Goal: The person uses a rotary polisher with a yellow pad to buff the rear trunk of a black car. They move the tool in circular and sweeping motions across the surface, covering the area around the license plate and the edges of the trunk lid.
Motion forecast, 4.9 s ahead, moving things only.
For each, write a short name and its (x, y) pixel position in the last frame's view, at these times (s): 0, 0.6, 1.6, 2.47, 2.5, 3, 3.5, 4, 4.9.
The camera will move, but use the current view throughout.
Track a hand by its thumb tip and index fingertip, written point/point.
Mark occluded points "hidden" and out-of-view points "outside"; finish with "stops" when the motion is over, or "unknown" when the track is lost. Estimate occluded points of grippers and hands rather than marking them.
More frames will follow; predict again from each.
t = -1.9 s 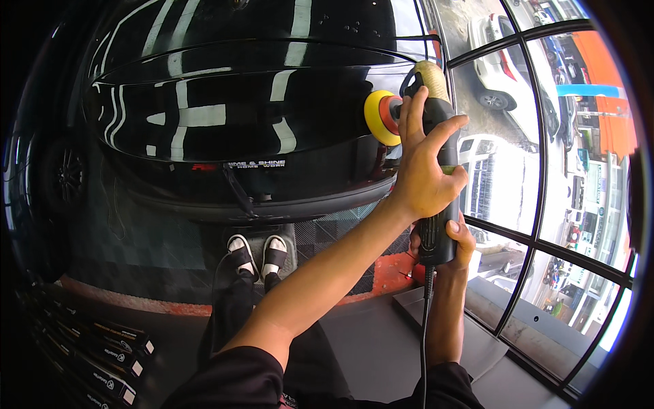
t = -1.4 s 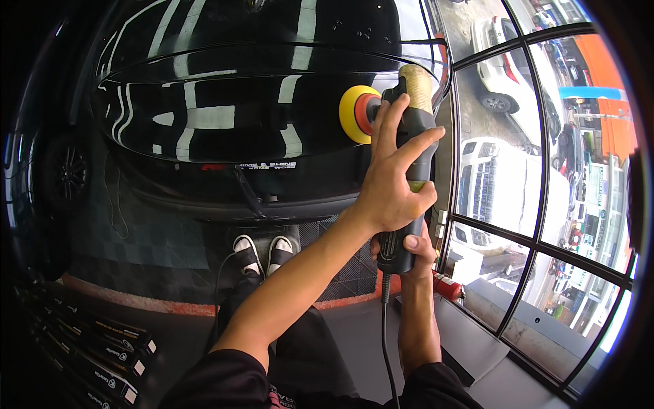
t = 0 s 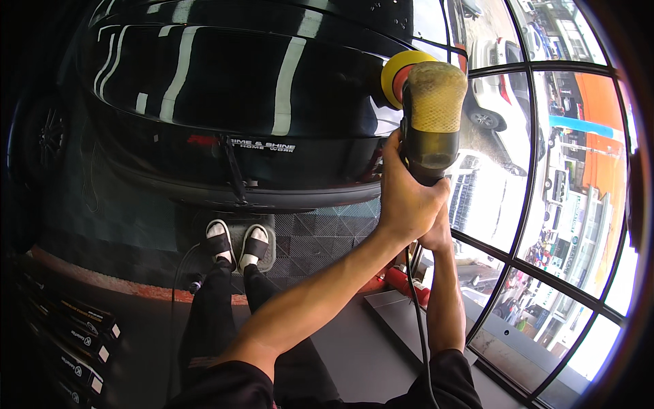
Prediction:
black rotary polisher with yellow pad: (429, 148) (425, 159) (425, 158) (428, 155) (426, 159) (465, 169) (452, 165) (448, 161) (455, 153)
left hand: (443, 178)/(407, 136) (436, 184)/(391, 145) (440, 179)/(390, 142) (442, 176)/(391, 138) (441, 177)/(391, 139) (488, 210)/(438, 143) (483, 212)/(417, 141) (480, 207)/(409, 134) (483, 198)/(417, 122)
right hand: (394, 221)/(415, 175) (398, 215)/(399, 184) (400, 222)/(403, 178) (399, 224)/(403, 179) (399, 225)/(404, 180) (477, 267)/(444, 226) (477, 255)/(445, 223) (476, 250)/(444, 227) (474, 230)/(444, 220)

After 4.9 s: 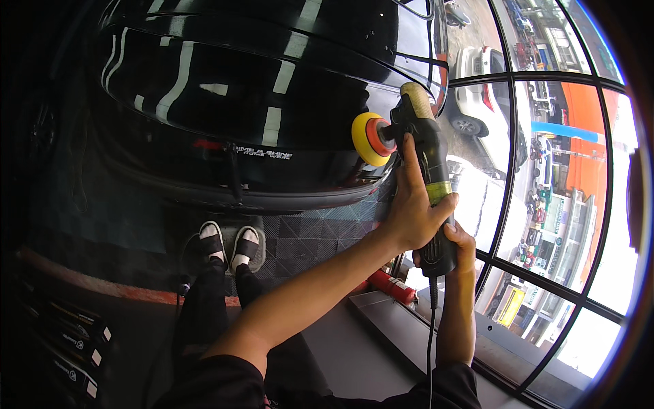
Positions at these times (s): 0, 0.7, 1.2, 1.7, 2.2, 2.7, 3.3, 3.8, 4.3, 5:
black rotary polisher with yellow pad: (431, 164) (356, 166) (411, 161) (254, 133) (225, 131) (186, 95) (80, 86) (77, 78) (87, 58) (83, 68)
left hand: (453, 200)/(401, 139) (383, 211)/(325, 136) (418, 203)/(400, 131) (282, 184)/(210, 108) (255, 171)/(168, 98) (216, 75)/(205, 23) (87, 56)/(88, 29) (93, 48)/(102, 13) (100, 26)/outside (91, 40)/(99, 11)
right hand: (447, 226)/(422, 219) (360, 245)/(348, 205) (385, 225)/(376, 202) (233, 234)/(252, 188) (218, 240)/(254, 172) (175, 193)/(219, 122) (71, 157)/(100, 83) (53, 142)/(98, 81) (63, 124)/(109, 63) (61, 140)/(101, 76)

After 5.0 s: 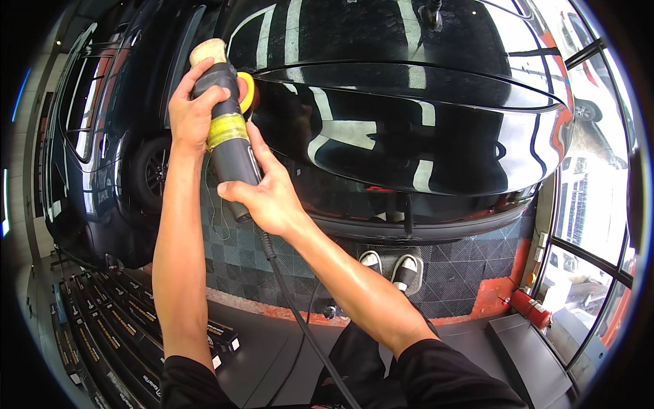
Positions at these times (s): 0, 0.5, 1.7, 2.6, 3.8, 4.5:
black rotary polisher with yellow pad: (226, 119) (233, 117) (236, 132) (255, 157) (291, 163) (295, 179)
left hand: (224, 91)/(216, 62) (233, 90)/(224, 61) (232, 103)/(222, 71) (266, 131)/(231, 80) (307, 142)/(249, 93) (307, 165)/(255, 113)
right hand: (222, 191)/(251, 125) (233, 192)/(259, 128) (234, 218)/(265, 147) (265, 251)/(291, 177) (308, 253)/(337, 177) (308, 279)/(338, 201)

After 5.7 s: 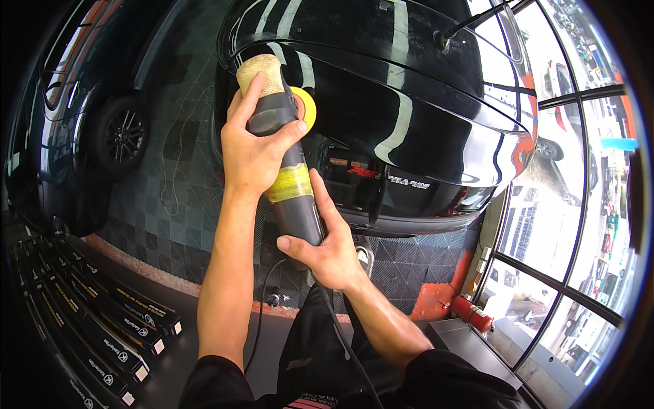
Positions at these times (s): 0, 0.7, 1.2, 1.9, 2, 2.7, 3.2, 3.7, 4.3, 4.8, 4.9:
black rotary polisher with yellow pad: (281, 149) (306, 180) (242, 126) (256, 124) (260, 126) (279, 150) (288, 153) (284, 151) (281, 146) (281, 140) (276, 138)
left hand: (300, 124)/(264, 79) (321, 170)/(297, 113) (251, 101)/(232, 64) (268, 103)/(233, 71) (273, 107)/(237, 73) (293, 149)/(224, 98) (304, 159)/(231, 101) (304, 157)/(229, 96) (301, 150)/(228, 90) (301, 141)/(243, 74) (296, 138)/(239, 73)
right hand: (281, 244)/(318, 173) (307, 269)/(341, 203) (240, 198)/(273, 136) (256, 211)/(283, 147) (258, 215)/(286, 151) (285, 228)/(301, 184) (289, 230)/(307, 192) (282, 233)/(307, 188) (277, 232)/(304, 183) (269, 236)/(301, 182) (266, 234)/(299, 179)

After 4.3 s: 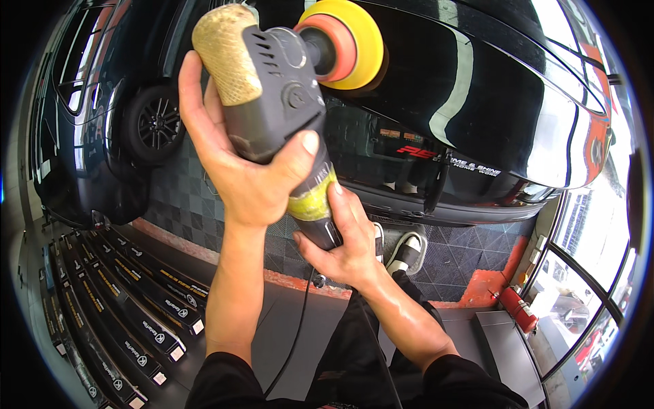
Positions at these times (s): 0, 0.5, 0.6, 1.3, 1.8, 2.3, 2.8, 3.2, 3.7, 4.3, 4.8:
black rotary polisher with yellow pad: (288, 125) (282, 115) (277, 113) (244, 105) (267, 106) (290, 110) (281, 105) (336, 121) (329, 126) (372, 143) (367, 138)
left hand: (310, 131)/(192, 58) (307, 115)/(207, 31) (299, 112)/(203, 31) (256, 88)/(183, 37) (284, 98)/(200, 25) (318, 105)/(210, 22) (306, 102)/(199, 31) (380, 133)/(241, 22) (370, 141)/(235, 36) (419, 164)/(285, 29) (414, 158)/(279, 28)
right hand: (301, 236)/(331, 176) (287, 246)/(324, 177) (284, 243)/(321, 171) (265, 222)/(289, 149) (272, 229)/(311, 160) (291, 228)/(335, 162) (295, 226)/(329, 156) (321, 244)/(372, 181) (322, 247)/(364, 187) (340, 262)/(402, 205) (340, 256)/(396, 200)

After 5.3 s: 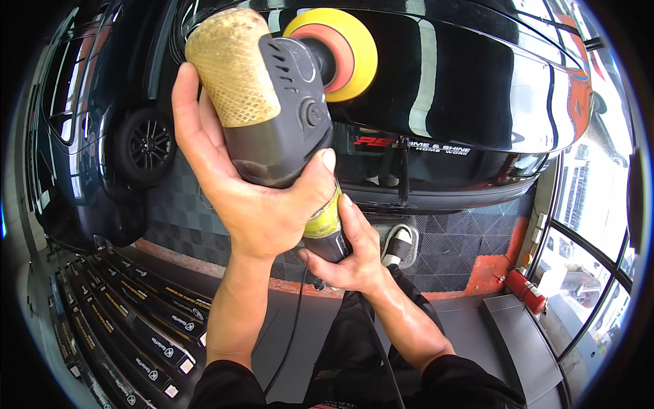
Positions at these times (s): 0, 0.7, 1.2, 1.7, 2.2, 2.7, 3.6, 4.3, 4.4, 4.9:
black rotary polisher with yellow pad: (288, 135) (247, 137) (473, 156) (271, 130) (406, 163) (272, 148) (452, 162) (219, 39) (207, 38) (185, 23)
left hand: (323, 149)/(184, 69) (271, 133)/(157, 79) (504, 196)/(484, 57) (282, 123)/(215, 53) (447, 176)/(362, 41) (300, 135)/(220, 55) (492, 183)/(419, 38) (211, 7)/outside (203, 5)/outside (176, 2)/(165, 3)
right hand: (305, 251)/(336, 192) (285, 254)/(303, 180) (442, 319)/(485, 210) (299, 280)/(340, 155) (432, 361)/(460, 208) (297, 305)/(347, 165) (450, 315)/(490, 200) (230, 94)/(255, 17) (206, 82)/(231, 19) (160, 55)/(184, 21)

